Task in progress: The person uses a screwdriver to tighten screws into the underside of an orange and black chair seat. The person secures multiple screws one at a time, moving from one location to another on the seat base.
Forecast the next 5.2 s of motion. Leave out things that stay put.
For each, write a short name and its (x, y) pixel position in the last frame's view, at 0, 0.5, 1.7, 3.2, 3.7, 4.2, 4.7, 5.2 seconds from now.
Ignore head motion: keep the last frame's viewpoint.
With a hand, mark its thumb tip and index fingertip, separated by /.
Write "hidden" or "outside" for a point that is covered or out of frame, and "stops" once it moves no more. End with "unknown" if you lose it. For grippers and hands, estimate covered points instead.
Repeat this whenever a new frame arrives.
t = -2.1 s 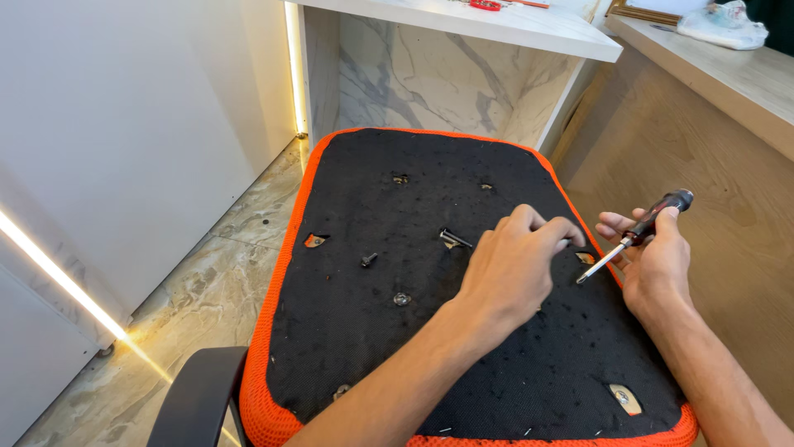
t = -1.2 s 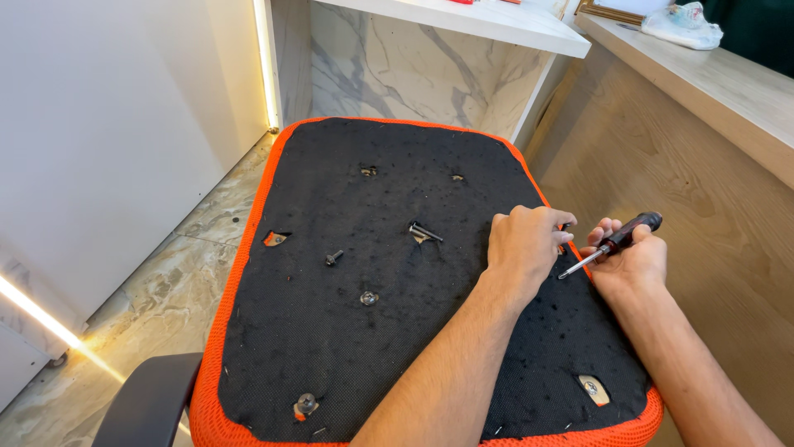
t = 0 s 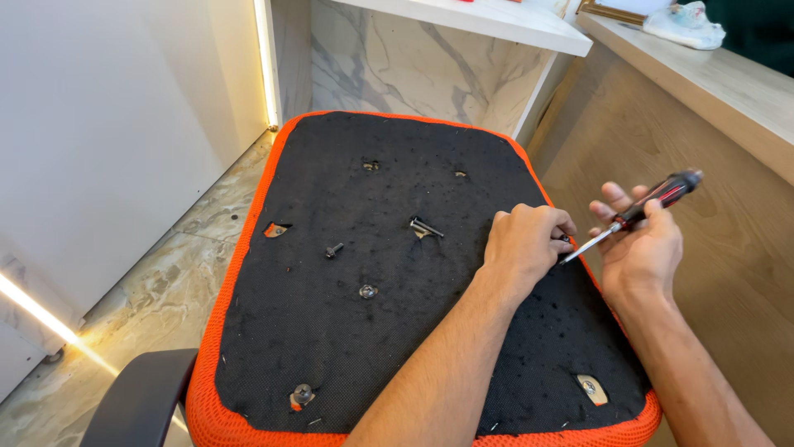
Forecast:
red and black screwdriver: (634, 215) (666, 199) (624, 183) (601, 177) stops
left hand: (569, 243)/(573, 231) (563, 250)/(564, 236) (562, 253)/(555, 241) stops
right hand: (659, 204)/(640, 193) (664, 193)/(714, 178) (604, 190)/(672, 132) (620, 166)/(581, 152) (615, 171)/(577, 167) (630, 172)/(580, 164) (623, 170)/(591, 166) (614, 171)/(584, 164)

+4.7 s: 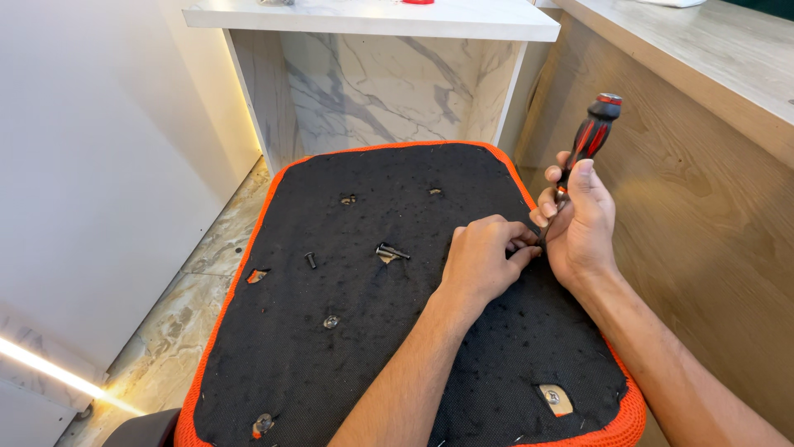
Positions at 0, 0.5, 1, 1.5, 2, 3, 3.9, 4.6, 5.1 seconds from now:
red and black screwdriver: (574, 168) (570, 168) (573, 172) (565, 169) (551, 168) (562, 166) (569, 171) (569, 168) (581, 170)
right hand: (593, 161)/(563, 157) (580, 165)/(552, 157) (601, 166)/(551, 149) (578, 170)/(544, 169) (554, 177)/(530, 179) (569, 173)/(544, 173) (597, 169)/(549, 161) (566, 173)/(554, 169) (584, 166)/(558, 162)

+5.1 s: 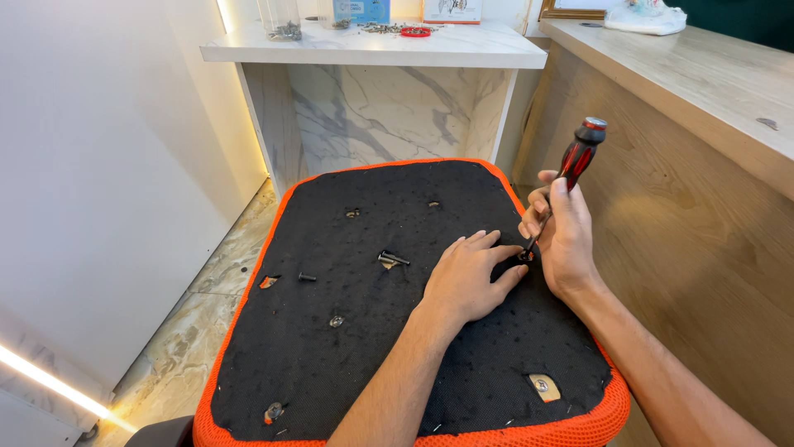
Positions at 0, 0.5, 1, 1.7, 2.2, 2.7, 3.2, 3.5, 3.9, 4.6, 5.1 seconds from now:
red and black screwdriver: (563, 181) (560, 181) (550, 178) (552, 177) (561, 177) (548, 175) (550, 177) (556, 177) (555, 176) (547, 177) (547, 175)
right hand: (565, 178)/(543, 174) (585, 180)/(538, 174) (564, 181)/(534, 177) (551, 185)/(537, 185) (570, 182)/(537, 178) (569, 180)/(531, 181) (561, 180)/(531, 180) (566, 181)/(530, 179) (560, 181)/(536, 179) (542, 184)/(534, 181) (547, 182)/(534, 184)

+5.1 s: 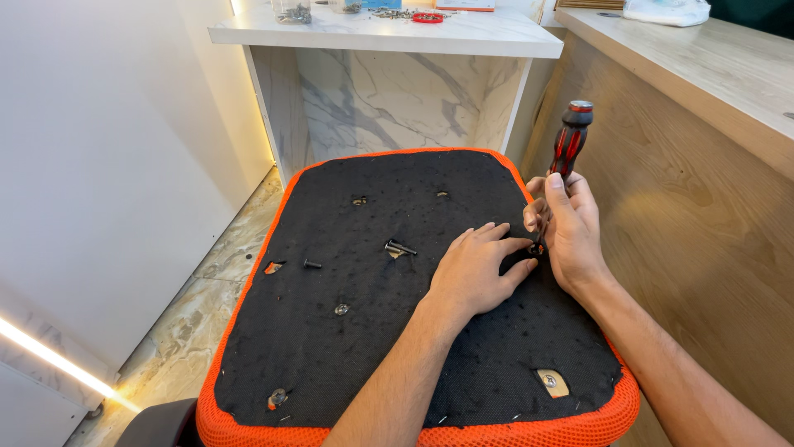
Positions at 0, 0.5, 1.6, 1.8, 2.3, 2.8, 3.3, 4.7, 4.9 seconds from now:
right hand: (560, 176)/(546, 179) (569, 177)/(545, 175) (561, 176)/(539, 179) (575, 177)/(544, 173) (573, 175)/(539, 174) (577, 173)/(538, 176) (565, 177)/(544, 176) (567, 176)/(548, 175) (582, 173)/(540, 171)

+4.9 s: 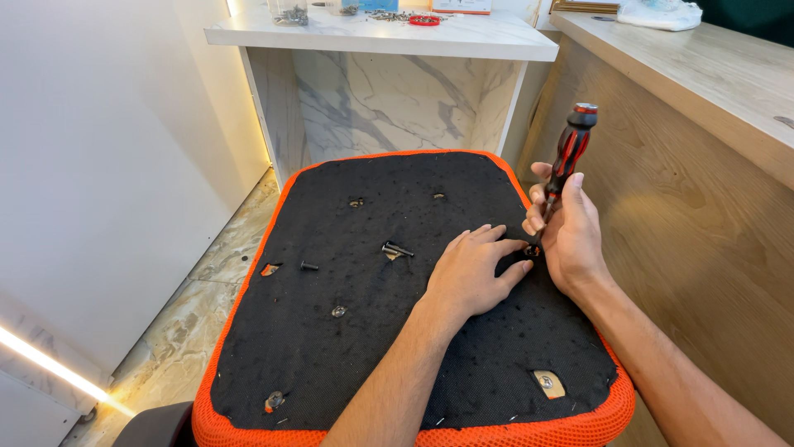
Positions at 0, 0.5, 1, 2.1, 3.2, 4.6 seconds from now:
left hand: (528, 267)/(522, 245) (526, 269)/(518, 237) (525, 262)/(492, 225) stops
right hand: (579, 174)/(537, 173) (569, 175)/(540, 174) (553, 179)/(547, 180) (597, 173)/(543, 176) (558, 178)/(543, 180) (558, 180)/(545, 180)

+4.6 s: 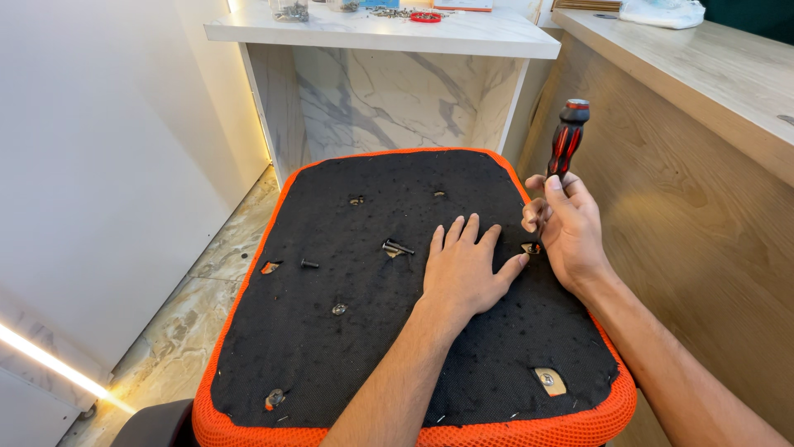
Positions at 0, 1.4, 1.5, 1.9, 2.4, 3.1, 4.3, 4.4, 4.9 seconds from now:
red and black screwdriver: (557, 169) (571, 169) (569, 169) (557, 168) (556, 168) (564, 167) (558, 170) (560, 170) (573, 175)
right hand: (558, 178)/(546, 178) (583, 174)/(547, 171) (584, 173)/(547, 169) (574, 175)/(536, 173) (571, 170)/(535, 165) (570, 172)/(544, 168) (565, 176)/(543, 175) (558, 178)/(545, 179) (567, 179)/(545, 172)

